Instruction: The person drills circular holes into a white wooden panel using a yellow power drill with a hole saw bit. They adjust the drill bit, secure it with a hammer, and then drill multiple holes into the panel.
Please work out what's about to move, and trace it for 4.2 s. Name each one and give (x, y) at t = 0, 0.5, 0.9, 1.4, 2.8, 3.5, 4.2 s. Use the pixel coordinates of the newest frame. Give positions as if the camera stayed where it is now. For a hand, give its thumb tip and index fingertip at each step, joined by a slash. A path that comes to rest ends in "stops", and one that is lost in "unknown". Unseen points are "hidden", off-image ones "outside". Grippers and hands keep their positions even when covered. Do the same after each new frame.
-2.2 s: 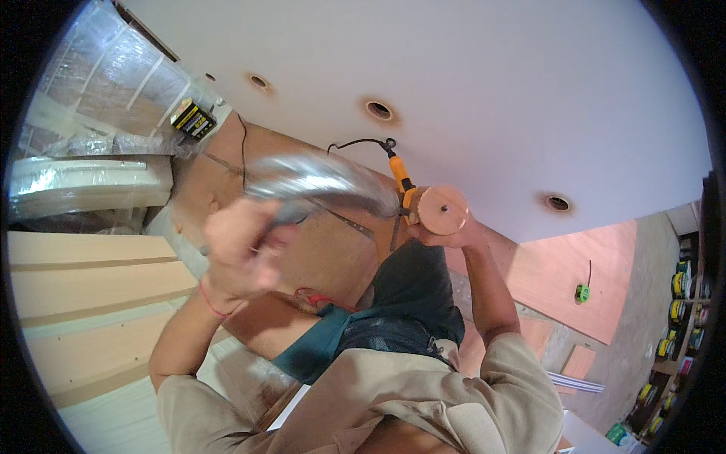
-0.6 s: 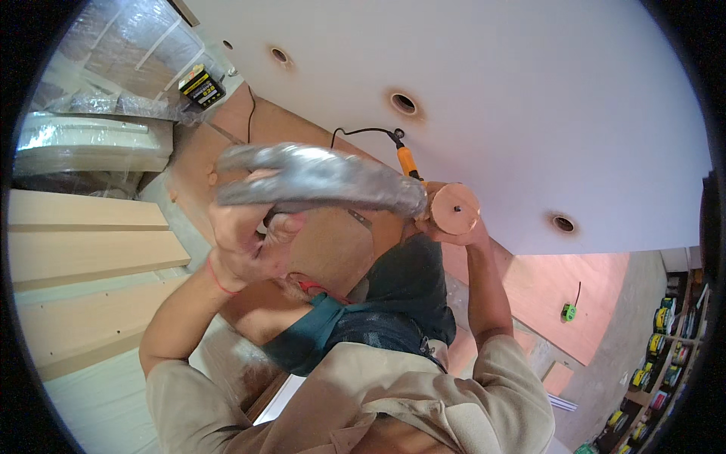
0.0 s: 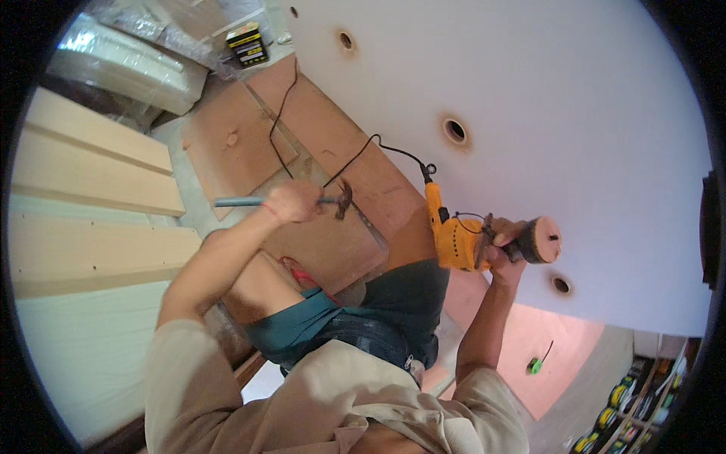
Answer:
claw hammer with blue-grey handle: (289, 202) (315, 234) (311, 232) (311, 232) hidden (309, 232) (346, 285)
yellow power drill with hole saw: (462, 243) (414, 249) (392, 258) (380, 264) (377, 240) (299, 202) (314, 209)
round wooden plug: (547, 239) (482, 216) (451, 204) (435, 207) hidden hidden hidden
metal chuck key with black loop: (483, 238) (432, 226) (405, 220) (399, 221) (367, 211) (356, 214) hidden
left hand: (323, 212)/(317, 203) (340, 218)/(340, 207) (390, 222)/(400, 202) (381, 236)/(402, 218) (366, 264)/(368, 225) (321, 196)/(318, 172) (311, 222)/(314, 202)
right hand: (478, 252)/(497, 237) (434, 235)/(445, 224) (411, 230)/(416, 218) (400, 235)/(404, 224) (400, 214)/(390, 215) (365, 217)/(363, 218) (381, 291)/(376, 282)

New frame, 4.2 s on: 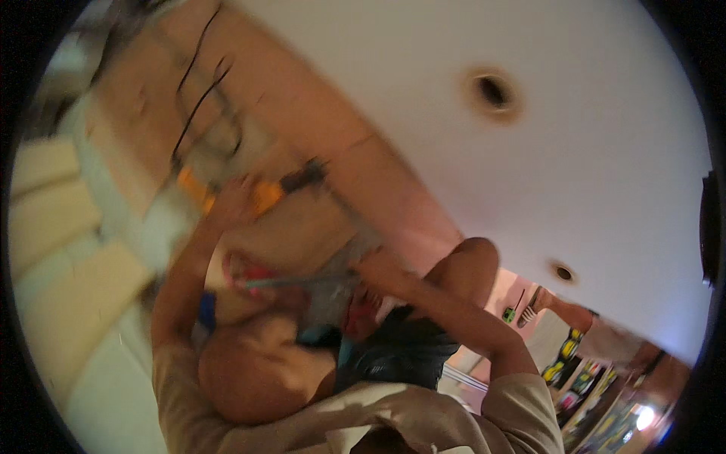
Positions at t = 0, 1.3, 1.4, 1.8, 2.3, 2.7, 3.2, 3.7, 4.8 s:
claw hammer with blue-grey handle: (318, 279) (311, 282) (311, 283) (304, 271) (264, 219) (222, 218) (197, 225) (202, 226) (260, 199)
yellow power drill with hole saw: (261, 196) (288, 215) (285, 211) (259, 210) (259, 210) (254, 203) (224, 150) (236, 146) (236, 146)
thin metal nail: hidden (353, 144) (353, 144) (353, 144) (353, 144) (353, 144) (353, 144) (351, 141) (290, 130)
left hand: (258, 208)/(258, 179) (300, 216)/(308, 188) (299, 213)/(308, 185) (312, 222)/(312, 202) (271, 230)/(257, 225) (226, 211)/(218, 219) (198, 217)/(191, 224) (195, 211)/(200, 223) (259, 187)/(265, 200)
right hand: (362, 282)/(353, 270) (361, 280)/(349, 269) (359, 283)/(347, 272) (358, 272)/(345, 260) (335, 187)/(325, 165) (298, 214)/(267, 184) (254, 163)/(234, 127) (355, 136)/(355, 122) (297, 131)/(294, 125)

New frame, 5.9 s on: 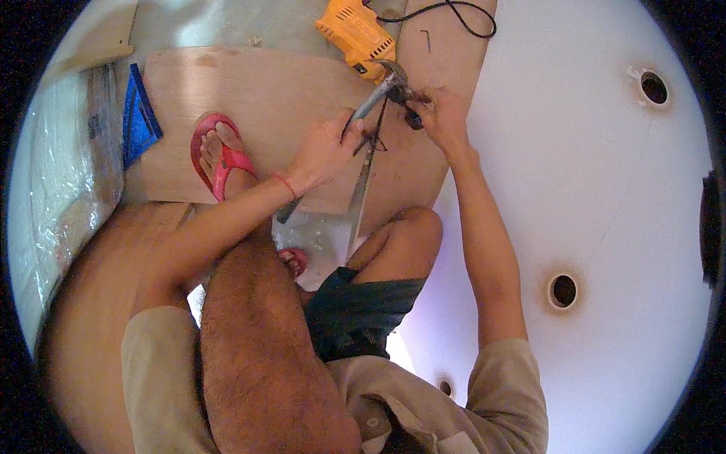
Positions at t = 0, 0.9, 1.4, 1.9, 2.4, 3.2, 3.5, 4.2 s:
claw hammer with blue-grey handle: (346, 131) (335, 110) (350, 125) (354, 120) (364, 126) (370, 161) (293, 82) (214, 71)
thin metal nail: (415, 98) (417, 103) (421, 104) (427, 107) (428, 107) (434, 105) (430, 93) hidden
left hand: (358, 115)/(352, 119) (349, 105)/(345, 110) (362, 110)/(354, 115) (369, 110)/(360, 117) (375, 116)/(365, 122) (385, 143)/(379, 136) (304, 65)/(299, 73) (236, 68)/(226, 41)
right hand: (409, 103)/(417, 97) (415, 105)/(420, 100) (419, 107)/(424, 102) (423, 108)/(428, 104) (426, 109)/(432, 103) (430, 110)/(434, 103) (427, 92)/(431, 85) (424, 138)/(445, 118)

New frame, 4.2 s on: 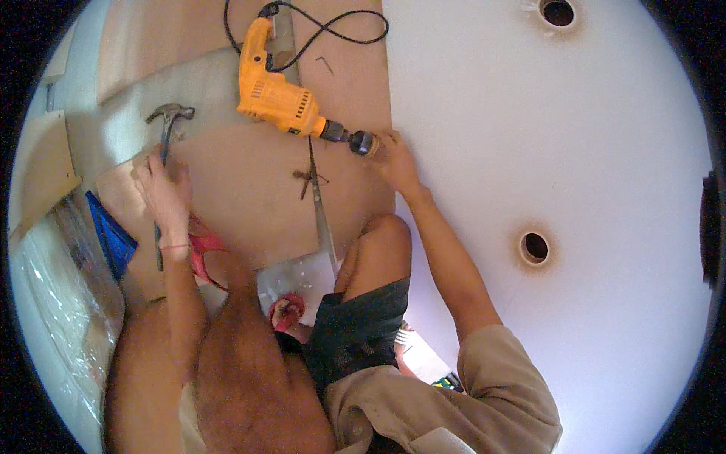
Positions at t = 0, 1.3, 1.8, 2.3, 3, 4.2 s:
claw hammer with blue-grey handle: (161, 170) (169, 159) (169, 159) (169, 159) (169, 159) (253, 174)
round wooden plug: (372, 145) (363, 166) (365, 160) (364, 158) (360, 152) hidden
thin metal nail: hidden hidden hidden hidden (362, 132) (345, 126)
left hand: (179, 164)/(161, 143) (266, 117)/(294, 90) (272, 109)/(297, 87) (276, 103)/(299, 84) (165, 163)/(139, 161) (259, 164)/(263, 165)
right hand: (366, 159)/(378, 133) (362, 160)/(358, 159) (357, 168)/(370, 149) (355, 163)/(369, 147) (365, 135)/(365, 128) (343, 129)/(346, 121)

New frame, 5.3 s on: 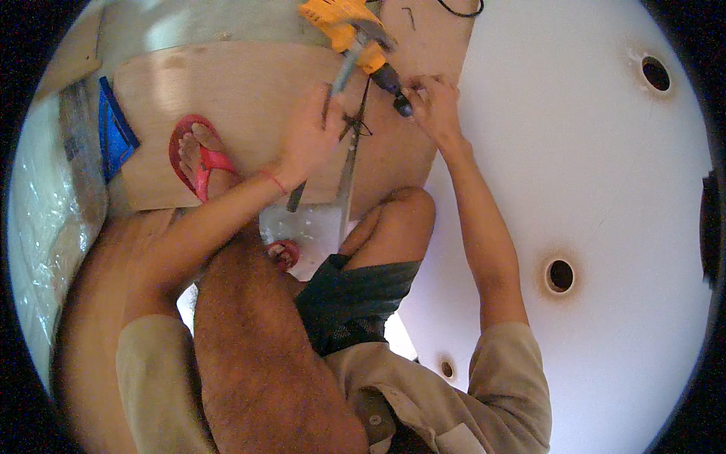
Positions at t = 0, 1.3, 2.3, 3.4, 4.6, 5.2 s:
claw hammer with blue-grey handle: (327, 108) (324, 111) (335, 109) (150, 58) outside outside
yellow power drill with hole saw: (354, 34) (354, 34) (354, 34) (354, 34) (313, 32) (233, 96)
round wooden plug: (414, 90) (414, 90) (414, 90) (414, 90) (420, 77) (445, 70)
thin metal nail: (408, 89) (417, 99) (415, 90) (378, 126) (374, 157) (374, 157)
left hand: (346, 103)/(337, 109) (347, 103)/(342, 107) (357, 105)/(345, 109) (173, 46)/(173, 46) (276, 12)/outside (156, 139)/(190, 109)
right hand: (407, 92)/(410, 82) (416, 102)/(418, 94) (408, 88)/(411, 83) (375, 118)/(378, 108) (424, 65)/(406, 77) (453, 63)/(422, 72)

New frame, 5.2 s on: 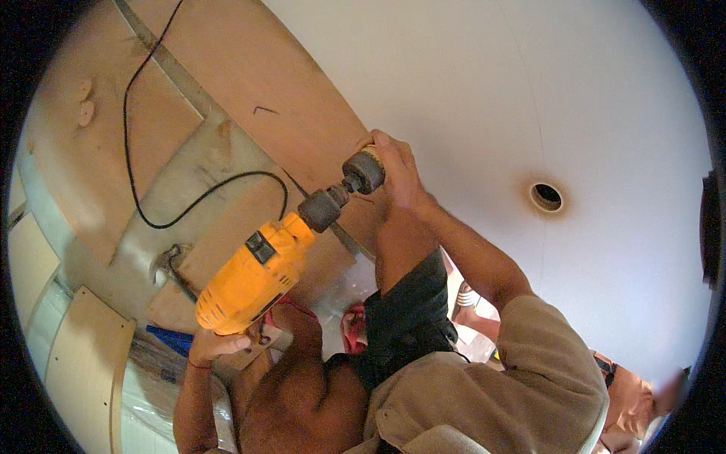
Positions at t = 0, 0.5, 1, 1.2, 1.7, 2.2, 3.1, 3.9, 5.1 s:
yellow power drill with hole saw: (256, 270) (241, 274) (235, 268) (223, 263) (198, 262) (145, 245) (153, 214) (548, 419) hidden
round wooden plug: (375, 160) (357, 157) (374, 139) (372, 152) (315, 79) (316, 99) hidden hidden hidden
left hand: (244, 343)/(240, 304) (241, 331)/(241, 305) (238, 328)/(244, 300) (236, 324)/(238, 296) (228, 319)/(223, 292) (196, 287)/(186, 264) (213, 234)/(204, 232) (621, 328)/(639, 330) (612, 325)/(634, 326)
right hand: (375, 137)/(360, 155) (357, 128)/(343, 144) (379, 111)/(363, 127) (371, 135)/(369, 138) (319, 81)/(328, 71) (477, 252)/(474, 238) (467, 340)/(460, 337) (501, 317)/(505, 315) (521, 309)/(530, 312)

